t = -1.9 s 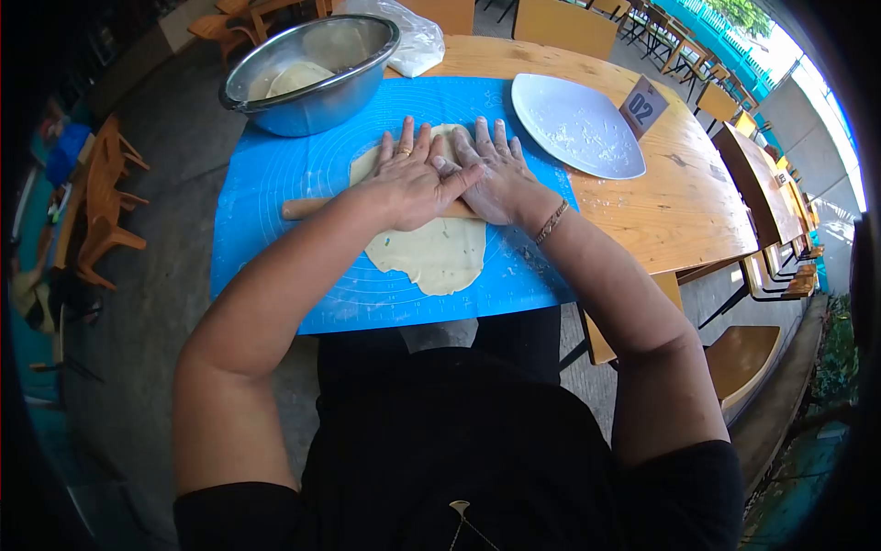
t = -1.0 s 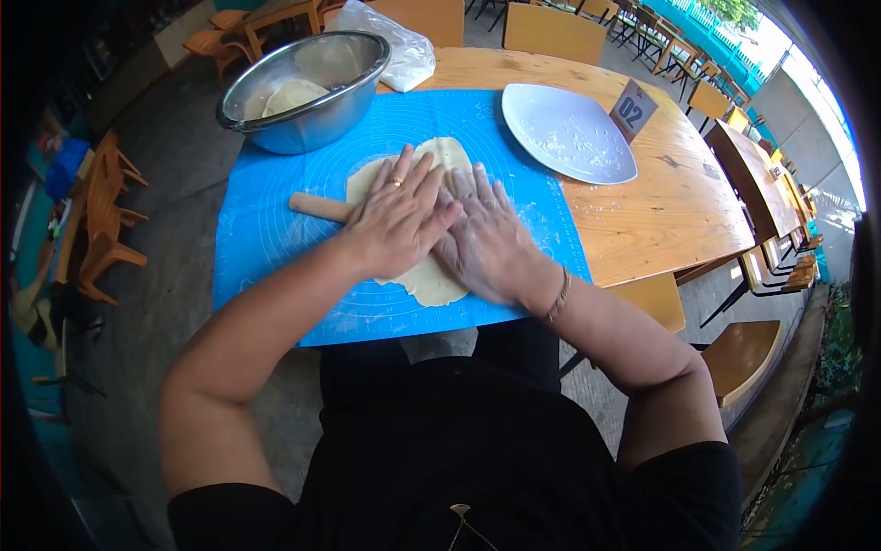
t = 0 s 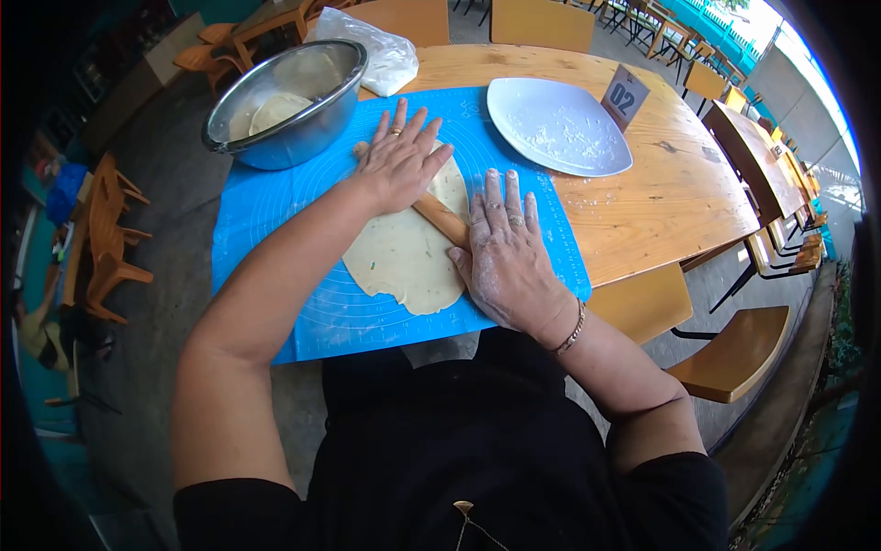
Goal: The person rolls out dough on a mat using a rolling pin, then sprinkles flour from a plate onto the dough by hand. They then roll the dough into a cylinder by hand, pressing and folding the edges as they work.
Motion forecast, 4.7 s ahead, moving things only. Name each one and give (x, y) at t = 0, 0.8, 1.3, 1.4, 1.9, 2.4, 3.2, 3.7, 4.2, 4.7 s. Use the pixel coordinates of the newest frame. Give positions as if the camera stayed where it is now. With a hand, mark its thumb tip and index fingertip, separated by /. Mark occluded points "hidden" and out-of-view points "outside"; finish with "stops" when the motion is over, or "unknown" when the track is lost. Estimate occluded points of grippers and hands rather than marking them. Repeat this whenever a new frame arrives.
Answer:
wooden rolling pin: (432, 209) (465, 185) (476, 182) (487, 181) (401, 188) (389, 196) (413, 278) (399, 260) (385, 227) (368, 279)
left hand: (448, 148)/(432, 114) (506, 97)/(473, 79) (513, 97)/(484, 89) (524, 85)/(498, 90) (384, 80)/(391, 80) unknown
right hand: (455, 247)/(481, 190) (493, 214)/(508, 175) (507, 215)/(523, 208) (517, 203)/(532, 205) (475, 182)/(470, 163) (396, 144)/(418, 109) (500, 297)/(494, 246) (505, 254)/(481, 238) (389, 143)/(412, 122) (401, 274)/(415, 208)

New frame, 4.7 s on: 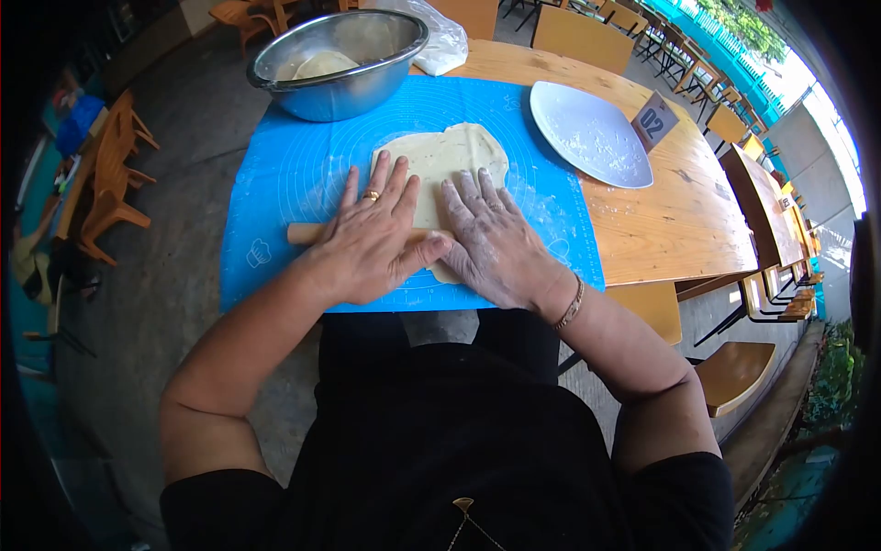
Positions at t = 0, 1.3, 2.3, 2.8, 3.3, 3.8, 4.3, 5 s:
wooden rolling pin: (399, 238) (411, 150) (402, 202) (409, 253) (484, 135) (530, 138) (525, 149) (541, 146)
flat sheet of dough: (438, 197) (437, 205) (439, 196) (445, 197) (454, 205) (444, 195) stops
left hand: (446, 243)/(406, 174) (419, 130)/(403, 117) (431, 241)/(410, 176) (398, 292)/(413, 244) (426, 195)/(445, 152) (455, 295)/(453, 231) (393, 225)/(393, 191) (440, 300)/(447, 272)
right hand: (435, 239)/(455, 180) (478, 160)/(458, 137) (443, 231)/(465, 169) (488, 284)/(479, 239) (538, 203)/(540, 174) (531, 201)/(541, 160) (529, 214)/(530, 173) (485, 288)/(482, 261)

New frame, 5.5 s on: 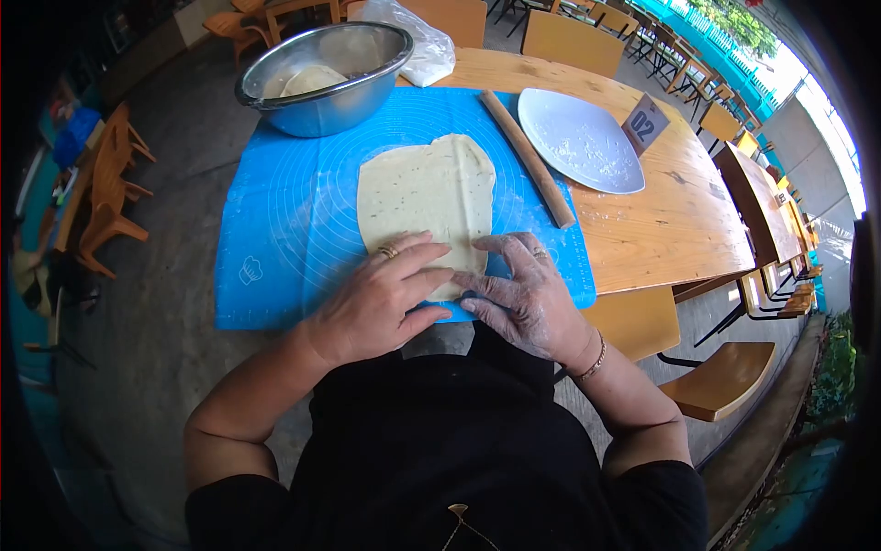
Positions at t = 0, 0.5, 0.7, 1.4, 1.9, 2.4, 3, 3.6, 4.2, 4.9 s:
left hand: (442, 311)/(449, 270) (450, 322)/(428, 238) (428, 320)/(407, 237) (439, 205)/(420, 171) (453, 212)/(429, 174) (454, 214)/(430, 173) (453, 210)/(430, 175) (366, 135)/(371, 137) (384, 124)/(397, 146) (376, 118)/(391, 137)
right hand: (471, 299)/(468, 277) (445, 324)/(450, 254) (471, 308)/(483, 239) (454, 64)/(452, 63) (341, 93)/(360, 89) (340, 108)/(351, 103) (353, 87)/(362, 86) (417, 94)/(416, 109) (431, 226)/(450, 163) (435, 213)/(457, 155)

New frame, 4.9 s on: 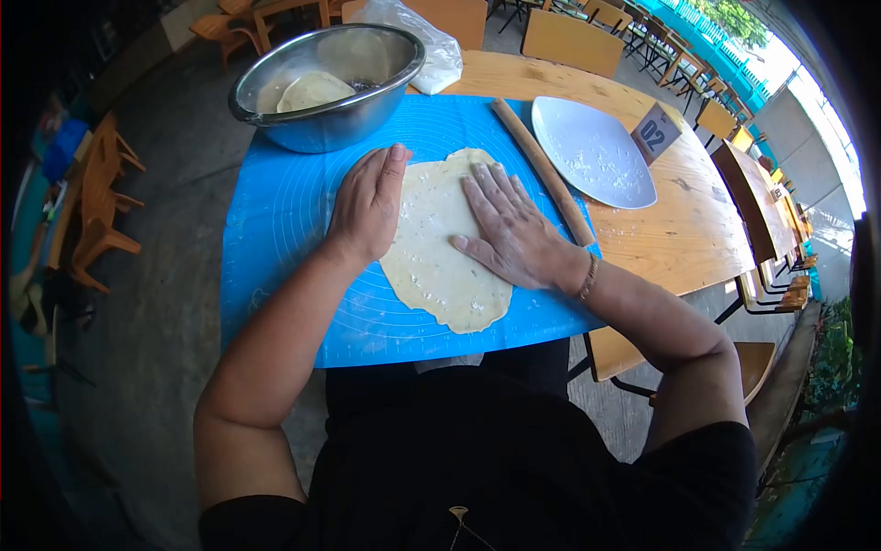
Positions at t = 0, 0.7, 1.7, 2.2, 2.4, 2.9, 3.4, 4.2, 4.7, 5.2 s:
left hand: (395, 139)/(407, 156) (407, 152)/(417, 158) (424, 166)/(425, 171) (395, 144)/(399, 149) (396, 142)/(406, 149) (380, 143)/(391, 153) (408, 153)/(408, 161) (430, 164)/(420, 160) (439, 196)/(423, 192) (403, 172)/(395, 170)
right hand: (456, 237)/(475, 172) (462, 259)/(475, 187) (426, 303)/(426, 226) (458, 256)/(489, 188) (425, 259)/(444, 188) (426, 361)/(407, 284) (406, 85)/(416, 83) (345, 118)/(351, 114) (351, 46)/(340, 53) (483, 221)/(478, 220)

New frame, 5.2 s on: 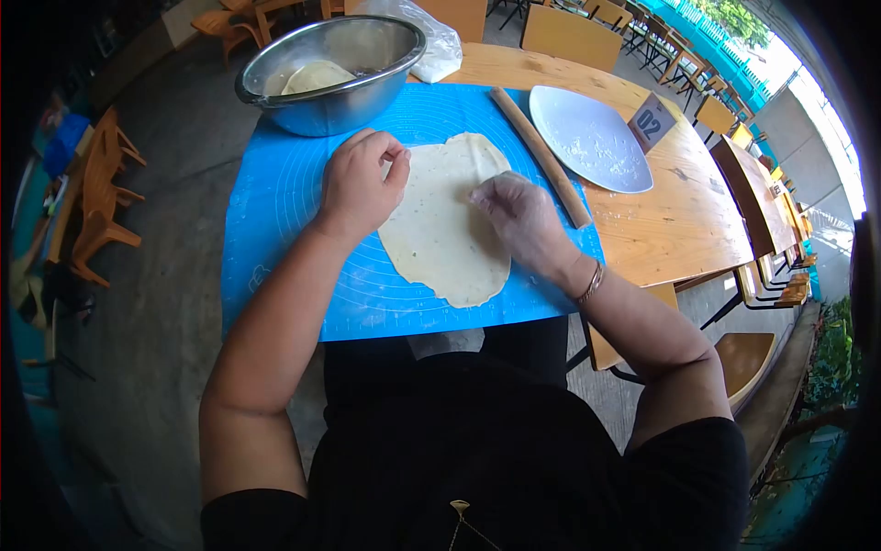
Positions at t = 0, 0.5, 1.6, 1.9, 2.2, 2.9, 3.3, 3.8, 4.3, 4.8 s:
left hand: (404, 152)/(396, 150) (415, 173)/(408, 172) (482, 297)/(477, 271) (489, 301)/(484, 291) (490, 288)/(482, 282) (483, 311)/(478, 282) (480, 287)/(474, 277) (470, 285)/(466, 270) (465, 288)/(458, 270) (458, 297)/(456, 283)
right hand: (482, 200)/(477, 199) (454, 316)/(434, 268) (492, 278)/(494, 223) (522, 268)/(529, 219) (514, 284)/(505, 252) (498, 286)/(495, 267) (498, 270)/(503, 261) (489, 271)/(491, 261) (488, 281)/(492, 273) (489, 281)/(494, 272)

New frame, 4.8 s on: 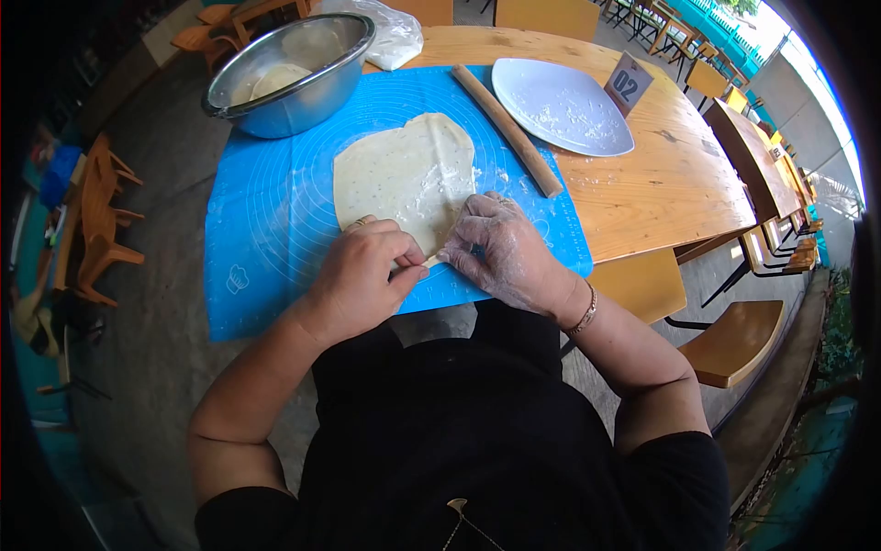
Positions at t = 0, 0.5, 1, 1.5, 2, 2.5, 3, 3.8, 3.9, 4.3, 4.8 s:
left hand: (419, 277)/(415, 263) (438, 315)/(428, 263) (429, 272)/(429, 254) (417, 273)/(415, 264) (422, 262)/(415, 255) (428, 264)/(421, 260) (428, 264)/(420, 260) (433, 298)/(428, 257) (437, 309)/(424, 251) (444, 315)/(424, 245) (433, 300)/(419, 253)
right hand: (450, 259)/(454, 248) (466, 273)/(456, 248) (453, 270)/(443, 249) (454, 264)/(452, 248) (454, 267)/(450, 249) (449, 262)/(449, 247) (449, 261)/(446, 249) (453, 278)/(441, 249) (454, 285)/(443, 245) (453, 282)/(443, 239) (456, 278)/(447, 242)

